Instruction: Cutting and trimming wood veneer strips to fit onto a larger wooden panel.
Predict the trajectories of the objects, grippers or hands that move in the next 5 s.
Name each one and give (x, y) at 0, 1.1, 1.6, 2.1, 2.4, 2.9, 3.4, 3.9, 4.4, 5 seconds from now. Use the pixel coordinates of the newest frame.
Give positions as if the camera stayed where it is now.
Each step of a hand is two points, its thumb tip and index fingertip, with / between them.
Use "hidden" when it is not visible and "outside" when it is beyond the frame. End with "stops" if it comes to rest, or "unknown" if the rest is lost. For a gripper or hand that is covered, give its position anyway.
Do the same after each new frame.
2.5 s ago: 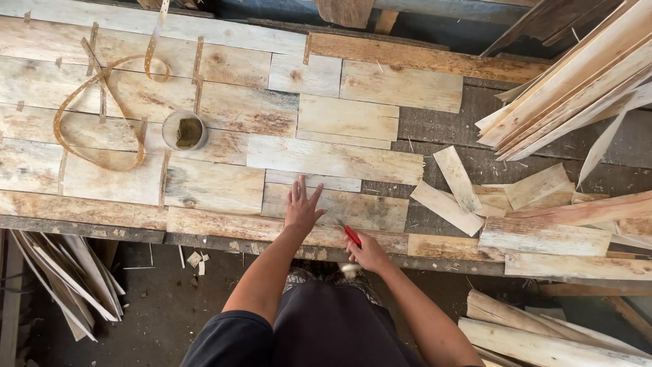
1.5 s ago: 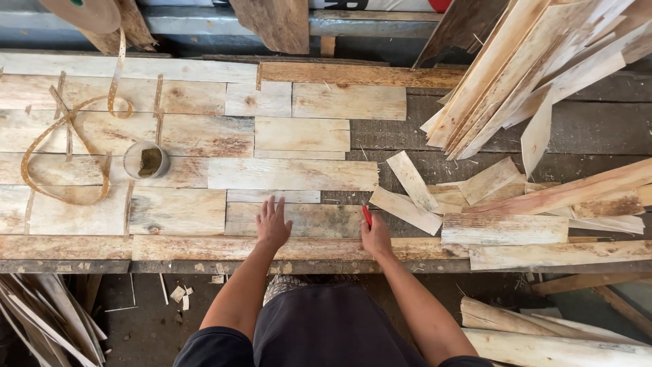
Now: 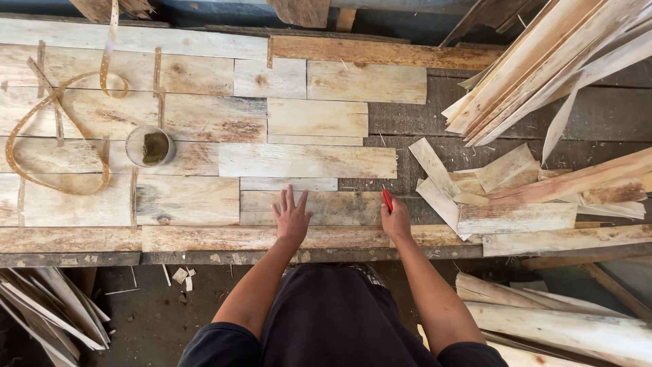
red utility knife: (387, 200) (382, 201) (381, 203) (390, 201) (405, 188) (405, 166) (400, 163) stops
left hand: (311, 213)/(305, 188) (319, 230)/(306, 188) (320, 231)/(306, 187) (355, 202)/(346, 172) (373, 184)/(376, 161) (367, 181)/(377, 163) (369, 177)/(372, 154) stops
right hand: (383, 203)/(387, 190) (381, 205)/(381, 191) (382, 209)/(382, 195) (387, 205)/(388, 195) (397, 194)/(403, 192) (397, 176)/(412, 154) (393, 175)/(407, 154) (390, 174)/(404, 153) (387, 175)/(402, 154) (388, 181)/(403, 158)

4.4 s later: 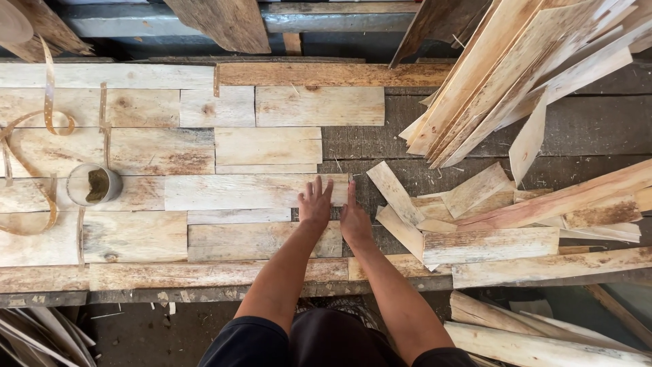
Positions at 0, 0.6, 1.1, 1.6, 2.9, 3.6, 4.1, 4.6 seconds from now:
red utility knife: (351, 186) (351, 194) (350, 202) (346, 221) (373, 229) (377, 243) stops
right hand: (342, 205)/(357, 182) (342, 211)/(358, 187) (341, 219)/(357, 193) (342, 235)/(359, 208) (366, 230)/(370, 230) (350, 205)/(362, 187) (354, 210)/(355, 210) (350, 210)/(352, 209)

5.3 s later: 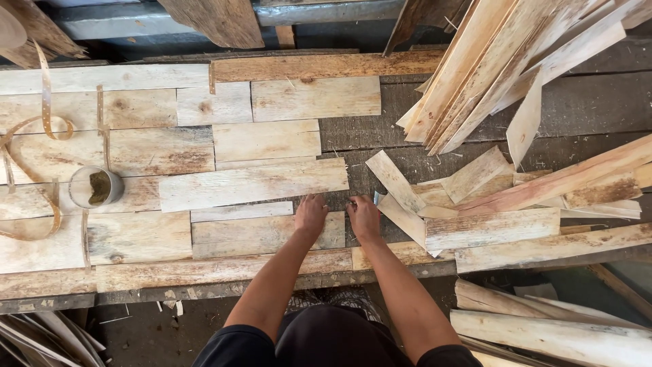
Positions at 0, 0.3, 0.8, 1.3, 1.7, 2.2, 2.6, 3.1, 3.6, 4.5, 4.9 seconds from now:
long whitish veneer strip with a jagged end: (254, 185) (254, 185) (252, 187) (251, 187) (251, 186) (250, 183) (250, 183) (240, 188) (252, 186) stops
left hand: (330, 210)/(320, 205) (321, 207)/(318, 203) (323, 195)/(319, 193) (319, 193)/(316, 191) (320, 194)/(316, 192) (323, 215)/(323, 220) (316, 261)/(315, 262) (261, 211)/(247, 192) (264, 216)/(253, 192) stops
right hand: (347, 205)/(350, 200) (351, 204)/(352, 203) (345, 163)/(345, 164) (333, 153)/(338, 155) (351, 166)/(352, 160) (349, 182)/(351, 182) (335, 263)/(331, 261) (332, 192)/(344, 178) (341, 185)/(346, 184) stops

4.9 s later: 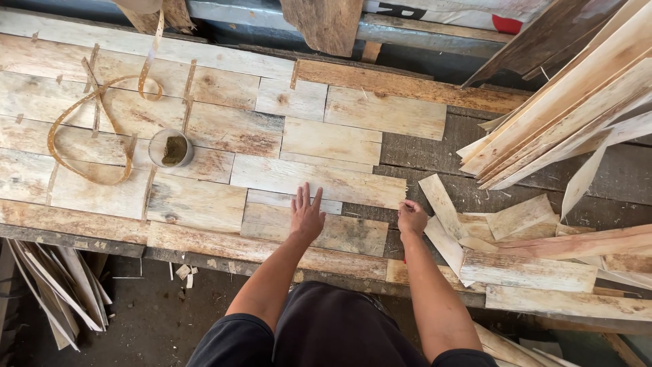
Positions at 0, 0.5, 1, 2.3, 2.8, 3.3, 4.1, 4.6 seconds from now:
short veneer offcut with a yellowish-brown side: (442, 206) (442, 206) (441, 207) (401, 210) (386, 206) (431, 219) (462, 214) (462, 214)
short pale rectangular veneer offcut: (445, 246) (445, 246) (445, 246) (445, 246) (445, 246) (445, 246) (441, 232) (406, 228)
left hand: (323, 214)/(319, 186) (326, 213)/(321, 187) (350, 224)/(346, 198) (399, 233)/(397, 233) (382, 224)/(378, 221) (416, 240)/(412, 229) (391, 235)/(387, 229) (402, 242)/(399, 242)
right hand: (401, 203)/(402, 201) (403, 213)/(406, 211) (440, 231)/(457, 223) (418, 239)/(415, 239) (430, 246)/(444, 242) (443, 236)/(448, 225) (435, 237)/(459, 217) (426, 215)/(423, 209)

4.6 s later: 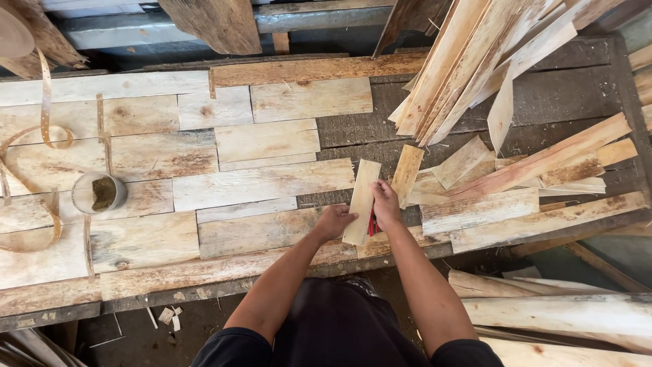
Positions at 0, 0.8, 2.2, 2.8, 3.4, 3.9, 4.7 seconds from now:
red utility knife: (372, 221) (372, 221) (374, 187) (370, 176) (368, 173) (354, 172) (349, 169)
short pale rectangular veneer offcut: (362, 202) (347, 191) (335, 188) stops
left hand: (357, 215)/(356, 216) (333, 201)/(328, 198) (338, 201)/(328, 199) (340, 200)/(342, 168) stops
right hand: (373, 184)/(370, 179) (357, 207)/(357, 207) (372, 197)/(375, 192) (364, 184)/(365, 176) (360, 183)/(364, 179) (352, 180)/(361, 159) (348, 178)/(355, 157)

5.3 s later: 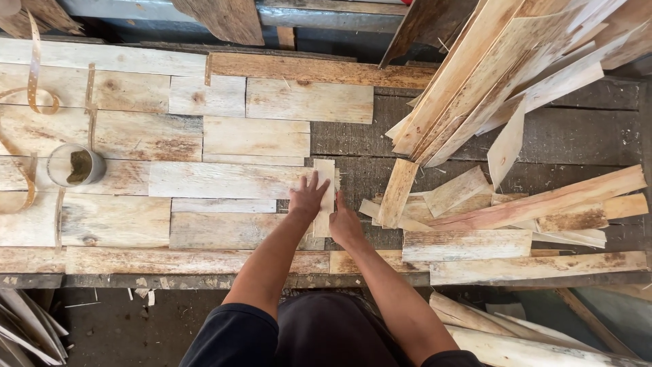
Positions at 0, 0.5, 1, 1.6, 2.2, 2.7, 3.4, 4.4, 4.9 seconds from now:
red utility knife: (338, 199) (343, 204) (338, 183) (336, 217) (338, 183) (338, 182) (341, 193) (338, 184) (342, 222)
right hand: (332, 214)/(344, 191) (340, 215)/(350, 193) (334, 194)/(344, 173) (330, 231)/(342, 208) (333, 195)/(347, 174) (332, 199)/(346, 176) (337, 205)/(349, 185) (332, 205)/(344, 182) (341, 232)/(349, 212)

